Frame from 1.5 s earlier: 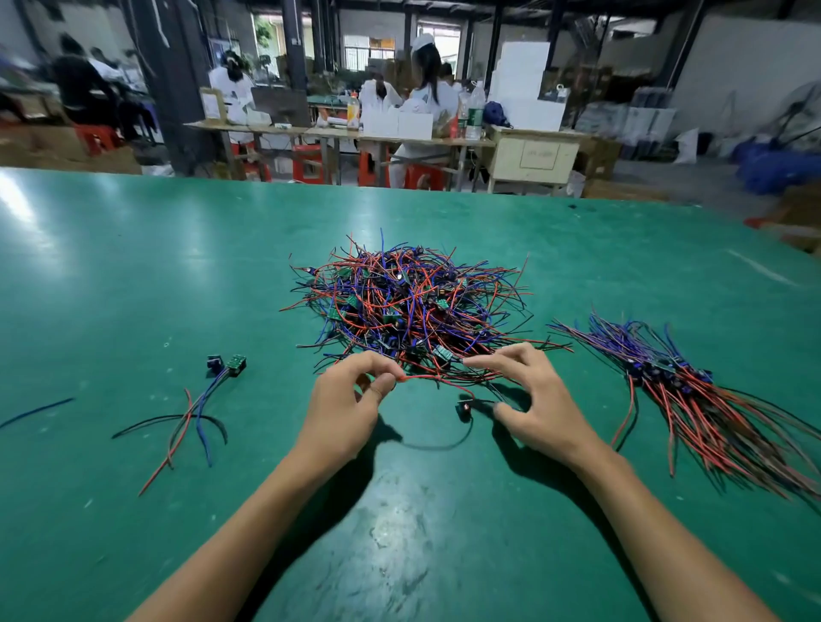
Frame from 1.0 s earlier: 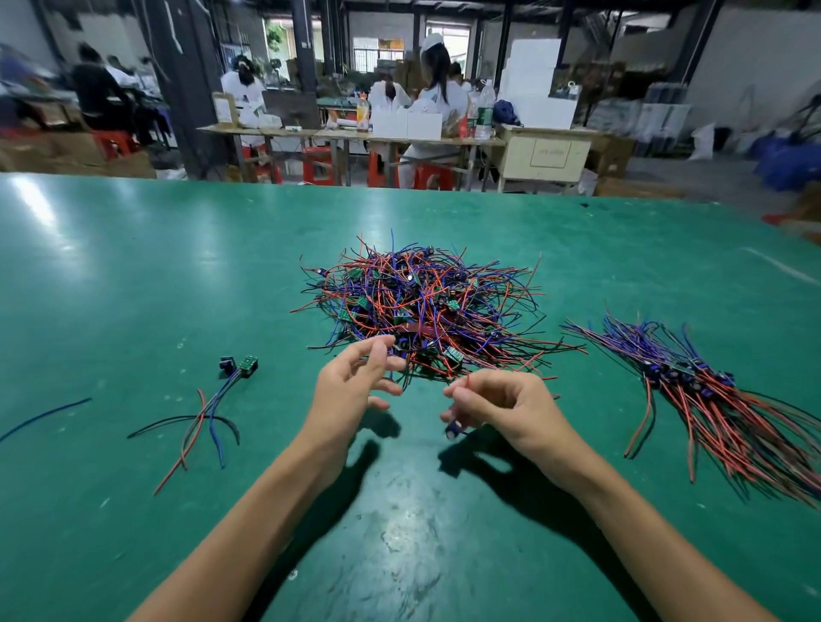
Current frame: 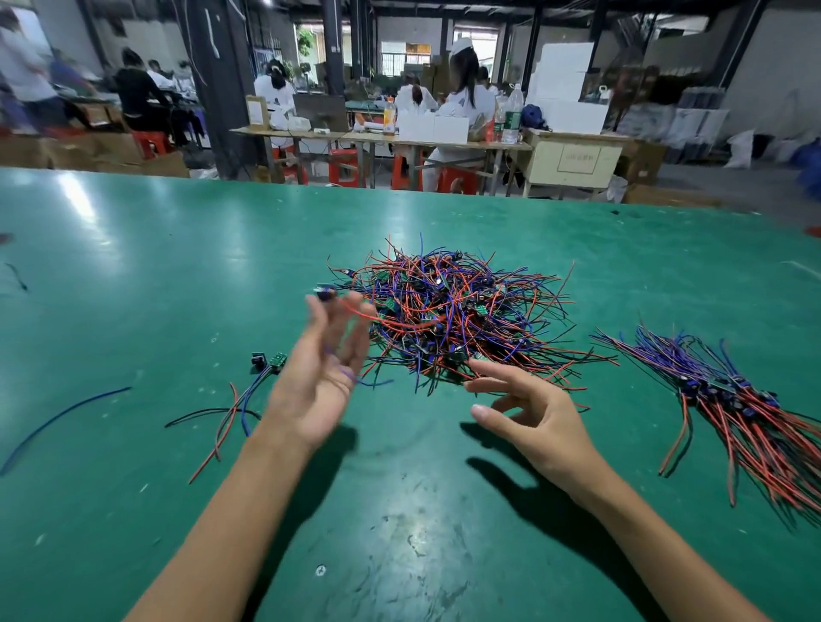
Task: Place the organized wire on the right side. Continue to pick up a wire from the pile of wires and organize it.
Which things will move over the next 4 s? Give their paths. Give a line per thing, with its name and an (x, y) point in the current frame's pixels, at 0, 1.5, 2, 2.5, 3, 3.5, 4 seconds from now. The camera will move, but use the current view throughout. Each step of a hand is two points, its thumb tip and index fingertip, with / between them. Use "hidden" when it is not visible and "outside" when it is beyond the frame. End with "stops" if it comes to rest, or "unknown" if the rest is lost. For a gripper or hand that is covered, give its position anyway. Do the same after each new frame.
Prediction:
small module with red and blue wires: (326, 295) (210, 377) stops
small module with black and blue wires: hidden (478, 365) (477, 372) (471, 364) (346, 288) (239, 380) (239, 380)
module with red, black and blue wires: hidden hidden hidden hidden (434, 381) (437, 375) (465, 372)
left hand: (318, 297)/(349, 294) (438, 400)/(445, 375) (477, 403)/(481, 352) (441, 357)/(447, 365) (340, 306)/(358, 307) (316, 306)/(287, 287) (448, 380)/(455, 397)
right hand: (473, 410)/(473, 363) (530, 371)/(521, 366) (562, 368)/(548, 365) (568, 354)/(560, 355) (525, 374)/(517, 377) (513, 383)/(508, 383) (544, 360)/(545, 348)

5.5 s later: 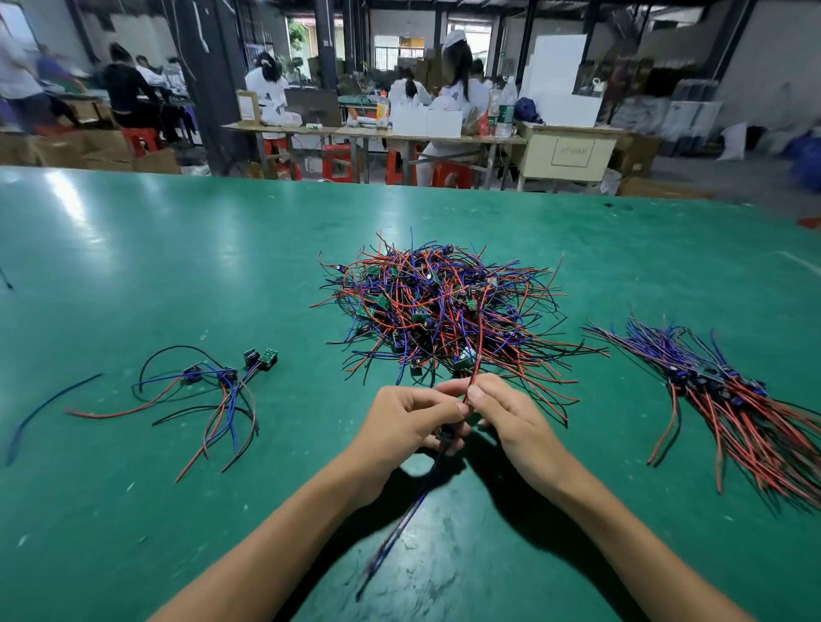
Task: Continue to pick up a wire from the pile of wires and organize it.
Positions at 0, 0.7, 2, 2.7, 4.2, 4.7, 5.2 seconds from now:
module with red, black and blue wires: (448, 432) (453, 472) (499, 379) (487, 421) (464, 466) (453, 434) (482, 382)
left hand: (464, 412)/(470, 423) (486, 450)/(476, 460) (443, 363)/(450, 367) (479, 429)/(486, 409) (482, 443)/(490, 461) (468, 402)/(479, 416) (450, 393)/(458, 399)
right hand: (467, 386)/(441, 392) (537, 368)/(522, 370) (508, 359)/(492, 369) (480, 387)/(466, 364) (519, 370)/(509, 378) (484, 368)/(463, 378) (526, 346)/(512, 347)

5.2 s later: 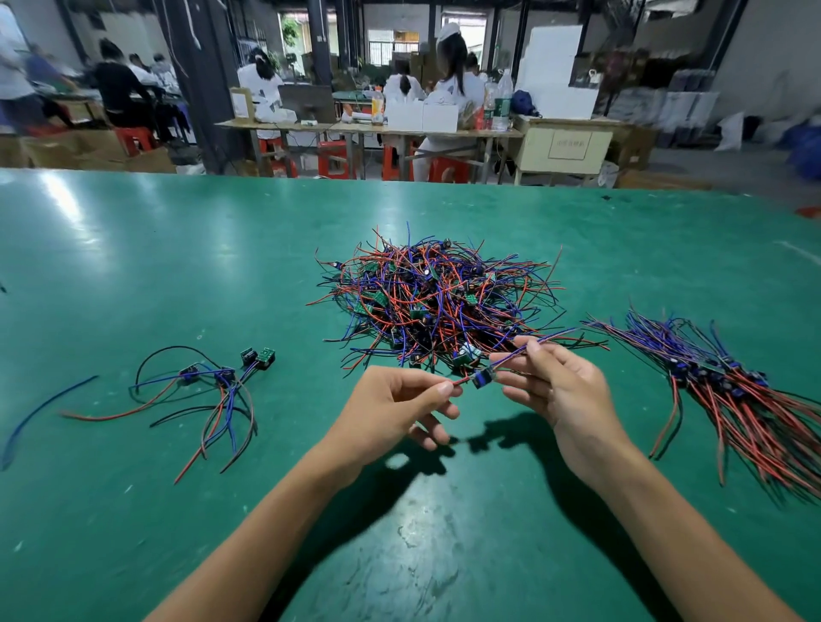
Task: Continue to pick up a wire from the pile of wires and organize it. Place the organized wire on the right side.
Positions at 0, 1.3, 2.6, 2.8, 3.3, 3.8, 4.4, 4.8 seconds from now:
small module with blue wire: hidden hidden (464, 362) (464, 362) (457, 362) (447, 367) (436, 358) (423, 365)
left hand: (449, 389)/(457, 395) (454, 392)/(454, 391) (362, 358)/(368, 344) (393, 374)/(401, 361) (419, 389)/(430, 382) (443, 371)/(443, 373) (421, 355)/(408, 329) (416, 350)/(420, 334)
right hand: (526, 340)/(512, 341) (522, 339)/(515, 338) (533, 330)/(538, 331) (479, 365)/(483, 357) (461, 349)/(465, 351) (453, 372)/(456, 368) (460, 369)/(459, 367) (445, 389)/(452, 381)

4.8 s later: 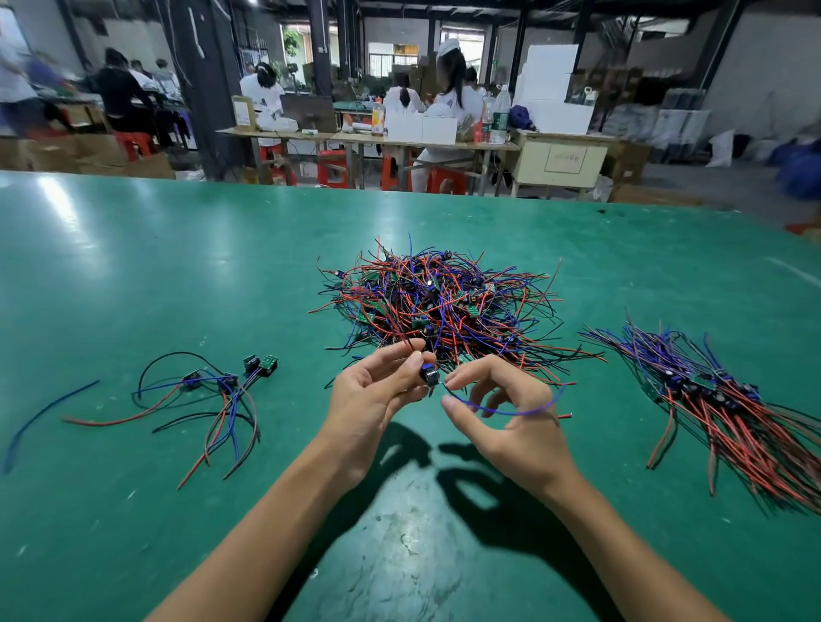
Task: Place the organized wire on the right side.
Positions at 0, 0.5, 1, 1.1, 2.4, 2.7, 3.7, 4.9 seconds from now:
small module with blue wire: (428, 375) (188, 361) (182, 398) stops
small module with black and red wires: hidden (414, 392) (427, 402) (433, 400) (184, 369) stops
module with red, black and blue wires: hidden hidden hidden hidden (466, 373) (468, 358) (441, 379) (436, 436)
left hand: (420, 359)/(423, 343) (197, 351)/(190, 347) (388, 380)/(394, 344) (423, 401)/(434, 365) (235, 327)/(248, 312) (402, 372)/(409, 345) (423, 378)/(412, 391) (448, 418)/(451, 401)
right hand: (447, 398)/(455, 390) (436, 415)/(430, 368) (423, 411)/(420, 394) (437, 411)/(425, 390) (494, 383)/(492, 382) (502, 360)/(497, 358) (449, 376)/(449, 368) (452, 388)/(440, 387)

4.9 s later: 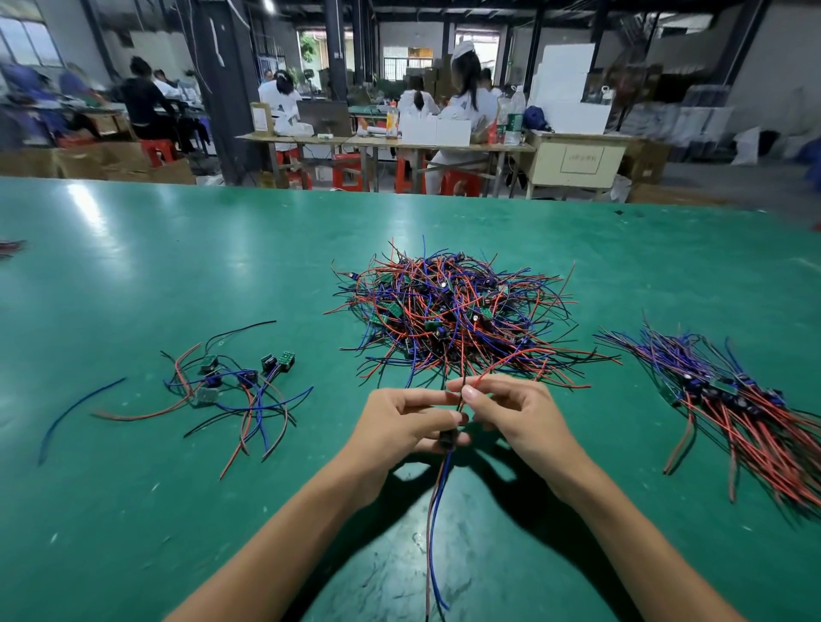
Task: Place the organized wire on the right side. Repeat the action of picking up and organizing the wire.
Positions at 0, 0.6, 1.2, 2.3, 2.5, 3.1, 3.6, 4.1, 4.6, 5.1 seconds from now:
module with red, black and blue wires: (448, 437) (443, 440) (455, 431) (432, 446) (426, 446) (435, 423) (445, 374) (494, 379) (458, 423) (460, 433)
left hand: (460, 419)/(463, 403) (463, 413)/(467, 404) (466, 412)/(474, 405) (467, 434)/(465, 443) (462, 434)/(456, 444) (461, 398)/(470, 399) (433, 365)/(433, 363) (431, 365)/(435, 355) (462, 401)/(475, 390) (473, 410)/(475, 411)
right hand: (465, 389)/(452, 388) (457, 393)/(454, 400) (472, 380)/(458, 382) (506, 364)/(497, 363) (505, 371)/(491, 374) (511, 354)/(492, 349) (463, 367)/(457, 377) (484, 373)/(485, 379) (463, 387)/(452, 398) (463, 383)/(443, 390)

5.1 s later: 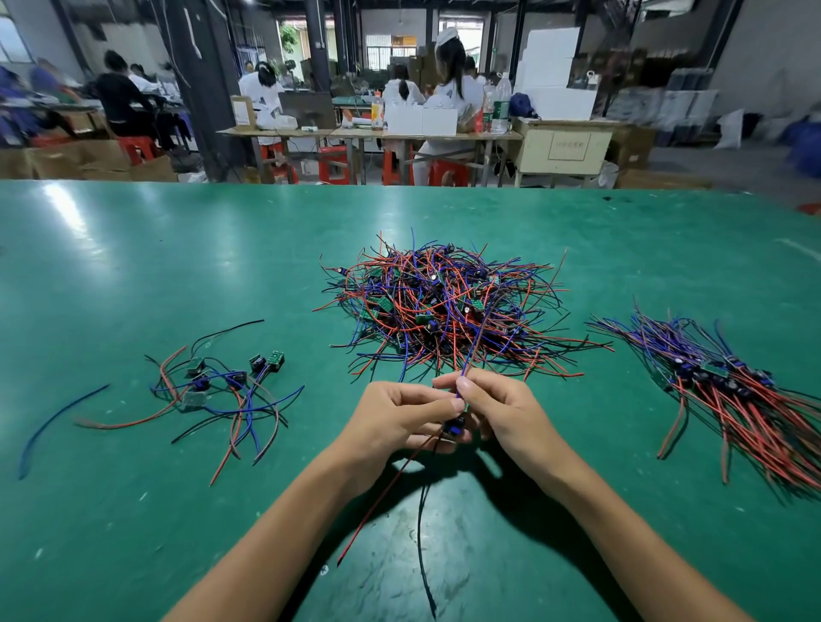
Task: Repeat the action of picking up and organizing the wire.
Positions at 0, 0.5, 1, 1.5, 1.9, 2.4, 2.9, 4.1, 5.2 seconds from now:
module with red, black and blue wires: (454, 427) (447, 439) (442, 451) (441, 426) (472, 393) (491, 367) (492, 368) (511, 368) (696, 360)
left hand: (466, 404)/(469, 405) (462, 417)/(456, 430) (460, 437)/(450, 447) (454, 409)/(458, 417) (443, 412)/(447, 408) (429, 388)/(429, 402) (428, 378)/(431, 400) (421, 386)/(417, 397) (406, 376)/(423, 379)
right hand: (456, 377)/(435, 385) (470, 374)/(452, 389) (497, 373)/(477, 377) (510, 342)/(482, 362) (501, 353)/(486, 360) (525, 336)/(510, 354) (532, 336)/(517, 352) (553, 338)/(533, 339) (670, 334)/(672, 338)

